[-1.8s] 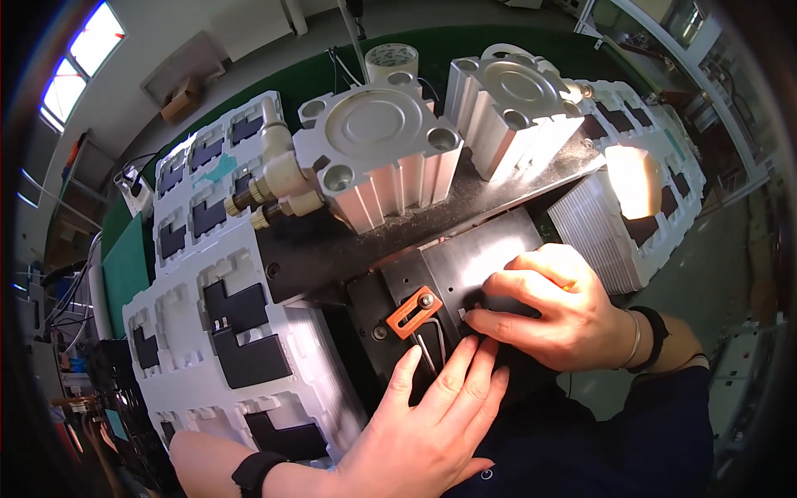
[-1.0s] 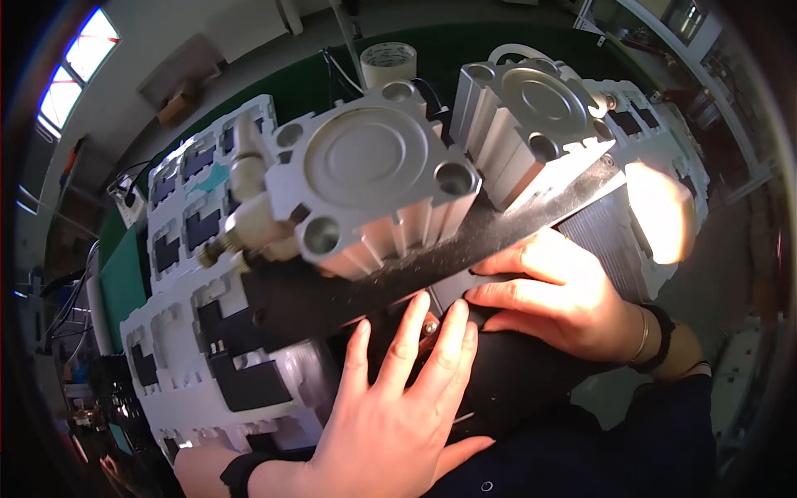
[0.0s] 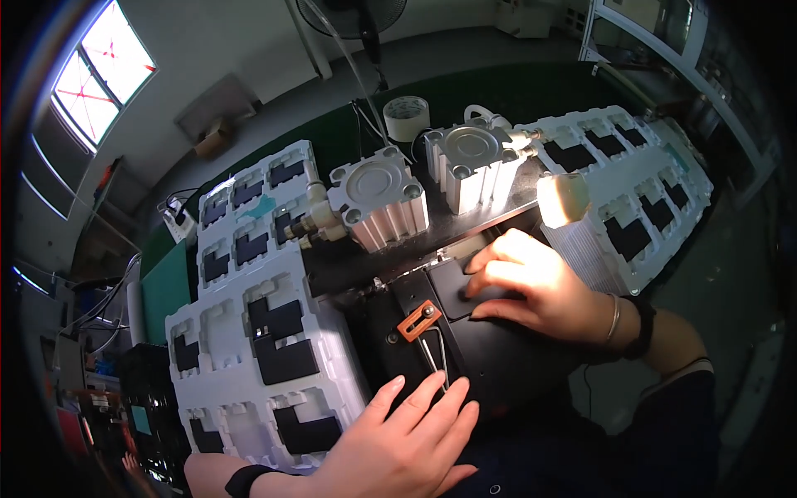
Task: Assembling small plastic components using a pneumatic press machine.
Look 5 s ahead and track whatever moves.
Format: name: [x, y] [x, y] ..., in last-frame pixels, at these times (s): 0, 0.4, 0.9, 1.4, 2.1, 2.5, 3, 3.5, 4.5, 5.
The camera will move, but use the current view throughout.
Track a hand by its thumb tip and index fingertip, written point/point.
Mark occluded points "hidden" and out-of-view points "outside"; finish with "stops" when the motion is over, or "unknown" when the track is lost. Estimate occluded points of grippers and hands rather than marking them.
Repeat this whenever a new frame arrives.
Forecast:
black L-shaped flat component: [456, 289] [391, 361] [231, 333] [223, 343] stops
black L-shaped flat component: [284, 360] [284, 360] [278, 350] [365, 395] [492, 336] [490, 335] [491, 343] [464, 296] [351, 396] [249, 437]
left hand: [464, 469]/[467, 408] [374, 393]/[371, 354] [223, 347]/[201, 338] [269, 414]/[233, 356] [481, 468]/[479, 379] [449, 437]/[479, 376] [482, 472]/[478, 376] [475, 417]/[455, 322] [348, 403]/[356, 393] [246, 438]/[233, 451]
right hand: [482, 316]/[479, 290] [413, 399]/[411, 358] [316, 376]/[299, 349] [423, 384]/[398, 363] [490, 343]/[470, 328] [500, 347]/[471, 328] [517, 371]/[508, 336] [491, 322]/[478, 296] [441, 414]/[407, 382] [344, 458]/[333, 429]

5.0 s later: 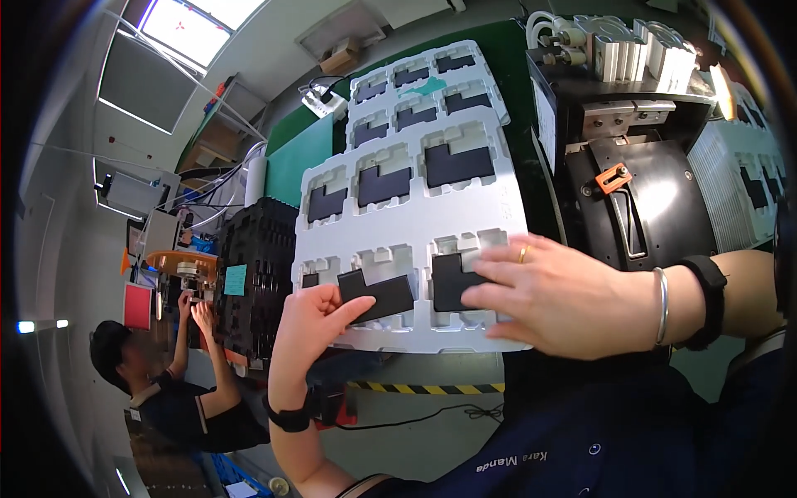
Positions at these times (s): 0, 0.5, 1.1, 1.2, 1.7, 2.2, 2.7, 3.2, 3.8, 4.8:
black L-shaped flat component: [456, 285] [456, 283] [669, 222] [658, 223] [657, 226] [655, 207] [638, 171] [642, 185] [656, 183] [322, 297]
black L-shaped flat component: [310, 281] [310, 281] [308, 297] [285, 284] [415, 217] [412, 219] [412, 219] [412, 219] [412, 219] [408, 214]
left hand: [366, 303]/[343, 317] [374, 291]/[378, 273] [287, 269]/[285, 264] [266, 247]/[266, 248] [408, 170]/[389, 179] [613, 370]/[645, 276] [623, 304]/[625, 199] unknown
right hand: [491, 329]/[489, 292] [488, 303]/[476, 282] [679, 224]/[677, 213] [658, 219]/[667, 210] [645, 225]/[642, 202] [652, 224]/[648, 177] [654, 209]/[647, 178] [653, 220]/[645, 186] [675, 228]/[677, 204] [430, 232]/[422, 209]

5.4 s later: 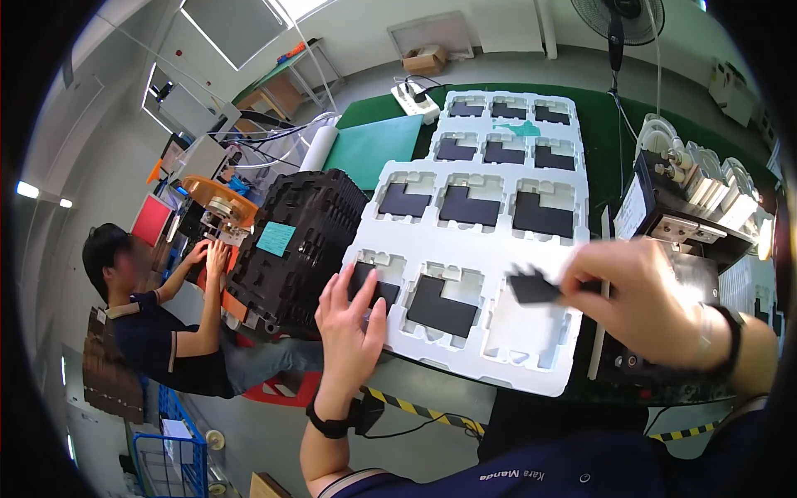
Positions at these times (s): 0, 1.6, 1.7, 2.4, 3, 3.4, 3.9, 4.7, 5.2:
black L-shaped flat component: [372, 288] [347, 278] stops
black L-shaped flat component: [538, 289] [674, 318] [675, 316] [669, 318] [670, 283] [669, 280] [670, 300] [668, 305] [663, 295]
left hand: [382, 307]/[371, 273] [609, 430]/[662, 355] [609, 430]/[661, 356] [621, 419]/[662, 334] [627, 364]/[665, 289] [625, 354]/[669, 283] [633, 407]/[665, 326] [623, 406]/[670, 325] [625, 395]/[660, 315]
right hand: [571, 300]/[576, 289] [671, 337]/[670, 306] [670, 336]/[669, 304] [673, 352]/[680, 321] [677, 310]/[681, 284] [678, 308]/[683, 281] [681, 329]/[684, 297] [676, 307]/[671, 284] [675, 334]/[681, 300]

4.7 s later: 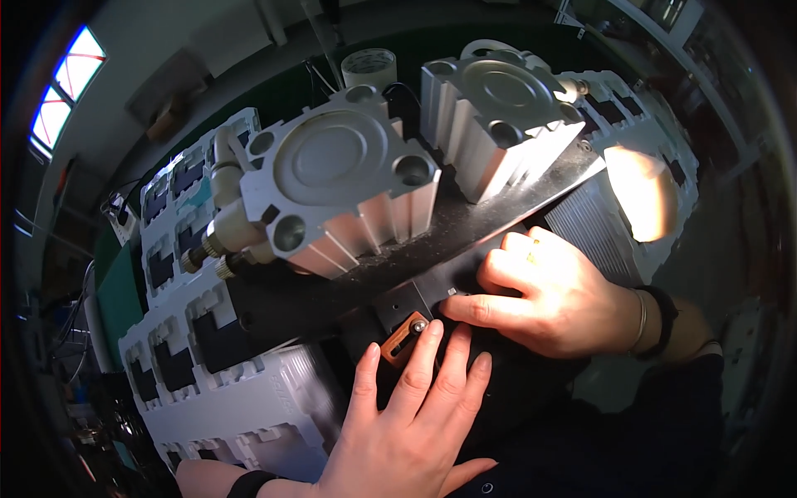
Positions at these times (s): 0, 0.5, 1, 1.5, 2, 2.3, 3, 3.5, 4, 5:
black L-shaped flat component: [173, 366] [173, 366] [173, 366] [173, 366] [173, 366] [173, 366] [173, 366] [173, 366] [160, 360] [618, 80]
black L-shaped flat component: [219, 463] [219, 463] [219, 463] [219, 463] [219, 463] [219, 463] [219, 463] [219, 463] [203, 465] [675, 169]
black L-shaped flat component: [177, 463] [177, 463] [177, 463] [177, 463] [177, 463] [177, 463] [177, 463] [177, 463] [157, 471] [642, 183]
black L-shaped flat component: [471, 321] [457, 311] [454, 289] [469, 293] [463, 348] [254, 454] [296, 474] [296, 474] [283, 461] [694, 153]
white six-pocket plastic tray: [202, 406] [202, 406] [202, 406] [202, 406] [202, 406] [202, 406] [202, 406] [202, 406] [193, 404] [639, 119]
left hand: [475, 461]/[482, 360] [468, 454]/[459, 358] [478, 441]/[448, 333] [479, 425]/[472, 344] [459, 403]/[464, 368] [238, 461]/[246, 456] [172, 461]/[173, 458] [147, 458]/[147, 447] [129, 468]/[127, 451] [660, 233]/[581, 178]
right hand: [486, 317]/[456, 304] [502, 354]/[485, 317] [488, 324]/[474, 290] [518, 330]/[513, 312] [520, 385]/[515, 382] [525, 409]/[517, 341] [502, 436]/[491, 424] outside/[381, 490] outside/[316, 461] [709, 156]/[702, 132]

